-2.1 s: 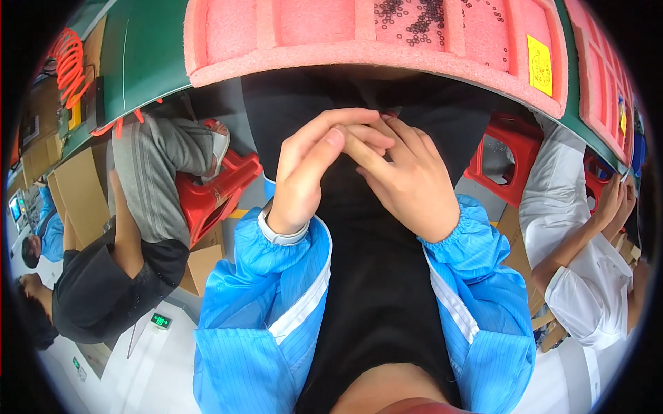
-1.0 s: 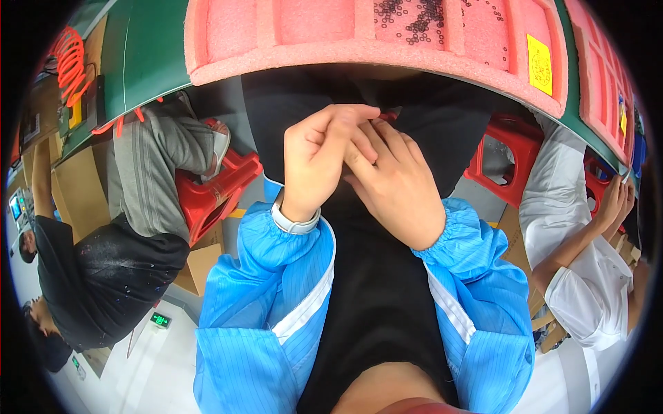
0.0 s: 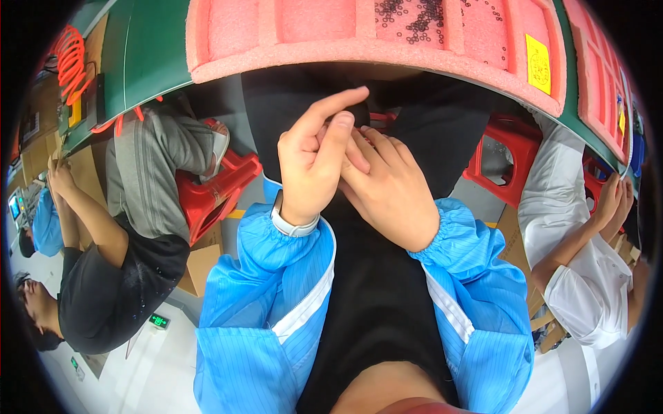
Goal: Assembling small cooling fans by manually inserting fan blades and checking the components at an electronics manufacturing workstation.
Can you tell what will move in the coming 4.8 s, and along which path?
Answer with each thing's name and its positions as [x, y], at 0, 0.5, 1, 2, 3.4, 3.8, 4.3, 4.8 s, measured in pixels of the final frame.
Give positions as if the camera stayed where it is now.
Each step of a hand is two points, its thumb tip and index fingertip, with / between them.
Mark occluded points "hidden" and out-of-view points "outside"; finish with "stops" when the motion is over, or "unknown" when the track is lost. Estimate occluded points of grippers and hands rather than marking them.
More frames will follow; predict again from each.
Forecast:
left hand: [344, 118]/[359, 95] [340, 115]/[351, 88] [307, 103]/[338, 84] [338, 118]/[335, 135] [312, 104]/[327, 156] [334, 114]/[358, 162] [334, 123]/[355, 170] [347, 122]/[365, 173]
right hand: [349, 176]/[336, 140] [363, 168]/[342, 129] [350, 163]/[325, 126] [366, 161]/[335, 130] [368, 166]/[333, 144] [375, 165]/[343, 146] [375, 164]/[353, 155] [378, 165]/[368, 155]

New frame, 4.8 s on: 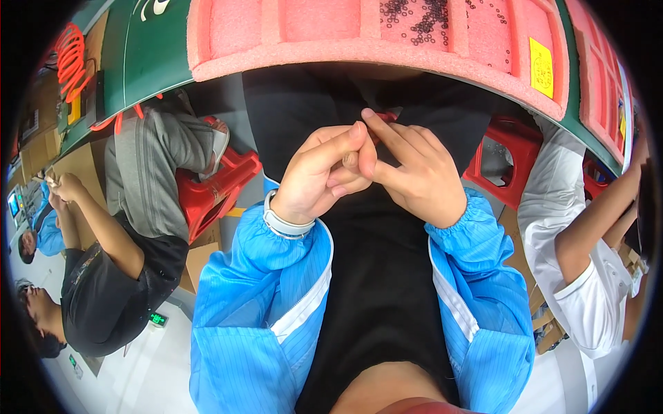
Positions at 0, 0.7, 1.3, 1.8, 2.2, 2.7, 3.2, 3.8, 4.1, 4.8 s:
left hand: [348, 122]/[365, 175] [348, 120]/[360, 169] [345, 127]/[385, 169] [348, 151]/[397, 177] [362, 153]/[404, 164] [361, 136]/[407, 123] [371, 145]/[398, 124] [362, 154]/[387, 141] [353, 152]/[377, 147] [346, 139]/[384, 134]
right hand: [379, 166]/[369, 156] [376, 166]/[366, 156] [381, 163]/[372, 151] [378, 180]/[350, 166] [382, 187]/[355, 159] [406, 215]/[367, 139] [430, 192]/[367, 133] [399, 214]/[365, 142] [388, 215]/[364, 146] [386, 208]/[361, 135]

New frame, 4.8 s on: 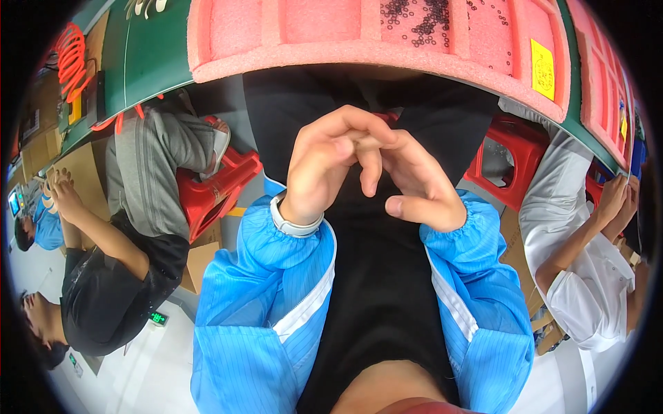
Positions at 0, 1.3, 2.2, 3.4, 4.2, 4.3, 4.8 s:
left hand: [346, 141]/[385, 136] [347, 156]/[370, 151] [345, 154]/[372, 148] [364, 137]/[380, 131] [381, 150]/[378, 130] [375, 157]/[377, 137] [193, 81]/[197, 92]
right hand: [386, 210]/[361, 136] [387, 211]/[358, 145] [390, 210]/[358, 140] [422, 148]/[406, 113] [395, 166]/[407, 157] [395, 168]/[405, 160] [419, 136]/[438, 140]

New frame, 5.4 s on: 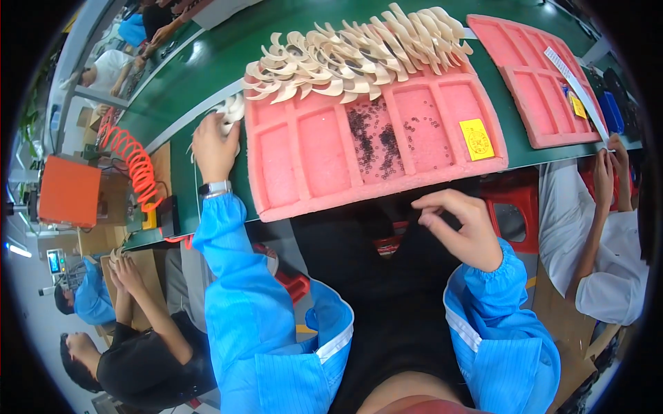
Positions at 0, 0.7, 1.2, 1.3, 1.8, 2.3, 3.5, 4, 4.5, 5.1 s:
white plastic fan impeller: [230, 110] [192, 168] [372, 218] [380, 226] [383, 242] [379, 213] hidden hidden hidden hidden
white plastic fan impeller: hidden [218, 144] [218, 144] [218, 144] [218, 144] [218, 144] [211, 142] [360, 233] [347, 231] [350, 230]
left hand: [241, 124]/[225, 111] [175, 189]/[173, 172] [339, 236]/[352, 202] [354, 248]/[359, 206] [401, 284]/[375, 237] [365, 267]/[354, 234] [209, 158]/[193, 146] [355, 268]/[339, 242] [337, 264]/[326, 238] [338, 263]/[328, 236]
right hand: [425, 218]/[419, 204] [437, 118]/[438, 111] [404, 208]/[403, 200] [395, 224]/[395, 215] [395, 247]/[394, 240] [384, 215]/[384, 207] [428, 116]/[431, 112] [438, 118]/[428, 110] [441, 134]/[428, 128] [439, 128]/[422, 120]

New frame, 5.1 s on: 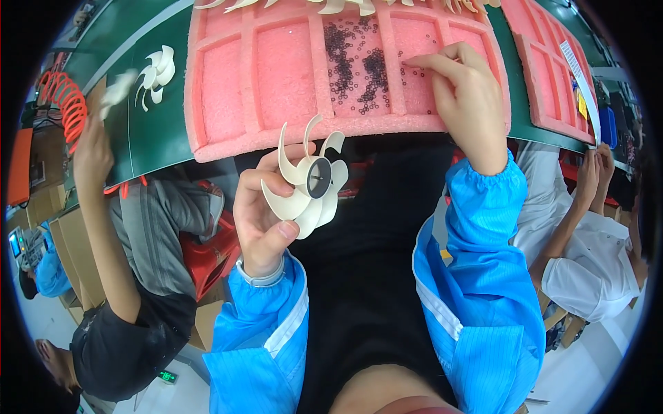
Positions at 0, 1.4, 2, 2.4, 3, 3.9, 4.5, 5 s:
white plastic fan impeller: [314, 178] [343, 188] [354, 195] [350, 203] [363, 194] hidden hidden hidden
white plastic fan impeller: hidden [141, 87] hidden hidden hidden [134, 93] [115, 148] [282, 211]
left hand: [296, 225]/[283, 185] [327, 241]/[317, 197] [332, 237]/[325, 195] [332, 229]/[332, 190] [370, 246]/[350, 195] [165, 91]/[144, 78] [120, 147]/[105, 133] [309, 285]/[290, 175]
right hand: [441, 70]/[421, 56] [446, 66]/[447, 57] [401, 173]/[406, 161] [362, 200]/[364, 192] [361, 204]/[360, 197] [343, 195]/[328, 172] [425, 52]/[426, 45] [355, 177]/[351, 164]

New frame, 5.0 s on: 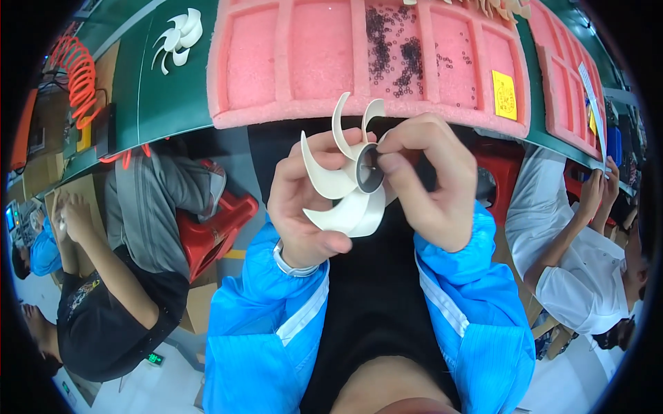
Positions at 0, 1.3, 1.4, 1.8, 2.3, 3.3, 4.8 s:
white plastic fan impeller: hidden hidden hidden [193, 47] [245, 118] [387, 199] hidden
white plastic fan impeller: [178, 37] [178, 37] [178, 37] [178, 37] [178, 37] [178, 37] [250, 94]
left hand: [343, 263]/[329, 146] [202, 93]/[189, 75] [186, 62]/[170, 50] [199, 66]/[188, 54] [175, 185]/[209, 110] [385, 262]/[387, 237] [245, 147]/[233, 142]
right hand: [391, 157]/[390, 143] [372, 136]/[373, 124] [368, 161]/[364, 146] [465, 70]/[467, 64] [456, 84]/[461, 81] [387, 207]/[391, 198] [457, 64]/[459, 59]

